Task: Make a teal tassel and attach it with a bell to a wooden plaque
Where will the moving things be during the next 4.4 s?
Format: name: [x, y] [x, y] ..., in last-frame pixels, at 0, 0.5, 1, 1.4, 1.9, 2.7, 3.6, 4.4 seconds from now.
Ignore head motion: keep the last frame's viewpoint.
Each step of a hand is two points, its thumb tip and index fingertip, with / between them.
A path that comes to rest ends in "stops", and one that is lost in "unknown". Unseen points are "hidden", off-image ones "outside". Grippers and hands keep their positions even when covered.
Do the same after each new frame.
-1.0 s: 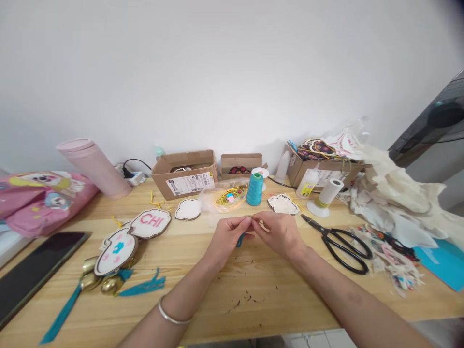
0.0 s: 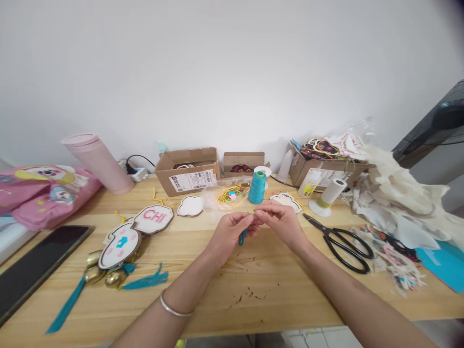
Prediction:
teal tassel: [243, 235] [243, 240] [236, 227] [240, 235] [242, 238] [242, 235] [238, 237] [237, 230]
thin gold thread: [254, 214] [256, 217] [245, 224] [251, 220] [252, 218] [253, 219] [254, 218] [245, 230]
left hand: [255, 216]/[261, 219] [257, 221]/[257, 233] [242, 207]/[247, 206] [250, 216]/[253, 215] [252, 218]/[256, 222] [254, 220]/[258, 228] [254, 221]/[251, 231] [243, 212]/[247, 210]
right hand: [256, 212]/[254, 213] [258, 213]/[257, 219] [250, 222]/[248, 222] [254, 220]/[251, 220] [257, 218]/[253, 218] [257, 219]/[252, 219] [258, 216]/[256, 215] [253, 231]/[249, 236]

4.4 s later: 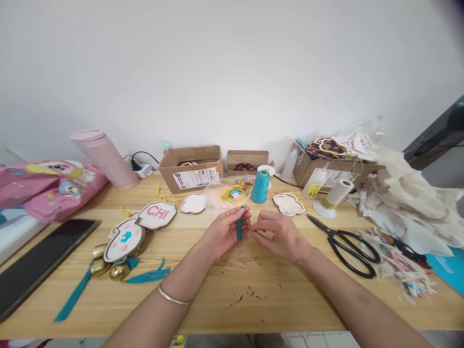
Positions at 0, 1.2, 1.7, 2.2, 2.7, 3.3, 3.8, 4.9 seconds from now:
teal tassel: [239, 228] [242, 237] [241, 240] [244, 238] [236, 225] [240, 229] [240, 238] hidden
thin gold thread: [247, 229] [257, 217] [256, 219] [257, 218] [245, 220] [251, 217] [255, 216] [257, 216]
left hand: [245, 210]/[249, 209] [258, 222]/[254, 236] [255, 219]/[246, 234] [257, 219]/[249, 234] [243, 206]/[251, 210] [250, 211]/[257, 216] [257, 219]/[258, 232] [256, 220]/[254, 235]
right hand: [255, 230]/[251, 235] [258, 215]/[257, 219] [257, 216]/[257, 222] [258, 214]/[259, 221] [253, 223]/[248, 219] [258, 218]/[254, 217] [258, 217]/[254, 217] [257, 216]/[258, 217]

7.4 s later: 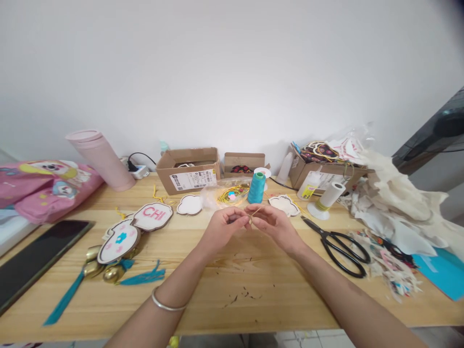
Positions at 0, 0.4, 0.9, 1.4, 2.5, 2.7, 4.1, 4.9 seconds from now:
teal tassel: [233, 219] [231, 219] [229, 218] [237, 224] [231, 230] [229, 234] [226, 245] hidden
thin gold thread: [252, 217] [248, 215] [248, 215] [252, 223] [247, 215] [247, 215] [251, 228] [237, 222]
left hand: [250, 217]/[249, 220] [247, 214]/[247, 216] [247, 214]/[244, 218] [252, 224]/[253, 224] [246, 214]/[246, 216] [247, 214]/[244, 218] [250, 230]/[250, 233] [242, 210]/[243, 214]
right hand: [252, 221]/[247, 212] [249, 219]/[249, 219] [251, 221]/[246, 222] [252, 219]/[250, 222] [253, 218]/[248, 220] [251, 221]/[247, 221] [254, 224]/[252, 227] [239, 228]/[241, 219]

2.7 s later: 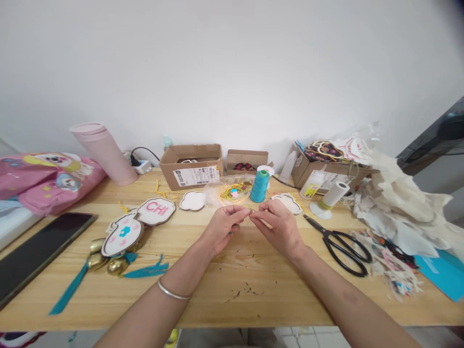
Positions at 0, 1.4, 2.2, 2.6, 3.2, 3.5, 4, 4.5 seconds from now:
teal tassel: [233, 230] [229, 241] hidden hidden [240, 221] stops
thin gold thread: [251, 212] [255, 224] [240, 219] [250, 213] [258, 222] stops
left hand: [251, 211]/[248, 215] [254, 226]/[254, 229] [246, 207]/[247, 210] [251, 211]/[253, 215] [257, 221]/[259, 224] [257, 220]/[260, 220] [257, 223]/[258, 226] [253, 219]/[256, 221]
right hand: [255, 218]/[250, 218] [258, 221]/[256, 224] [243, 224]/[245, 216] [253, 218]/[249, 218] [254, 214]/[253, 220] stops

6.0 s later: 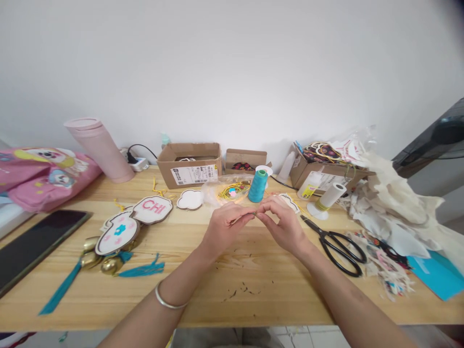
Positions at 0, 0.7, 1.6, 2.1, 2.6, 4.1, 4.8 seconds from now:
teal tassel: hidden [240, 216] [242, 221] [237, 221] hidden [236, 231] [232, 212]
thin gold thread: hidden [256, 223] [255, 219] [255, 219] [256, 219] [253, 213] [250, 209]
left hand: [251, 217]/[258, 211] [254, 217]/[256, 220] [254, 221]/[258, 223] [252, 218]/[254, 218] [252, 222]/[256, 222] [254, 216]/[254, 217] [247, 209]/[245, 209]

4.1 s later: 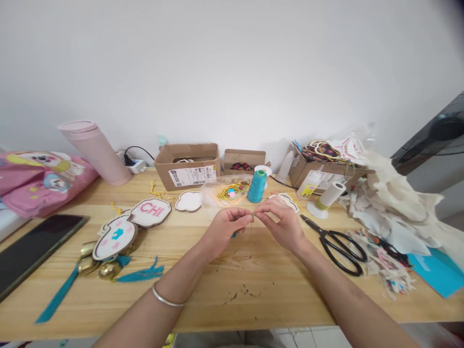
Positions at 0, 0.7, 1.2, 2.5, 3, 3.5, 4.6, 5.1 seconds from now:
teal tassel: [236, 233] [231, 214] [242, 223] [238, 220] [238, 219] [230, 226] [239, 222] [239, 219]
left hand: [254, 217]/[254, 218] [246, 210]/[245, 210] [254, 221]/[257, 224] [252, 220]/[255, 222] [250, 217]/[252, 220] [246, 210]/[246, 215] [253, 219]/[256, 220] [250, 218]/[252, 216]
right hand: [259, 212]/[256, 214] [255, 217]/[252, 222] [256, 214]/[256, 219] [254, 214]/[253, 218] [253, 215]/[253, 220] [248, 220]/[249, 220] [255, 213]/[256, 218] [252, 218]/[249, 220]

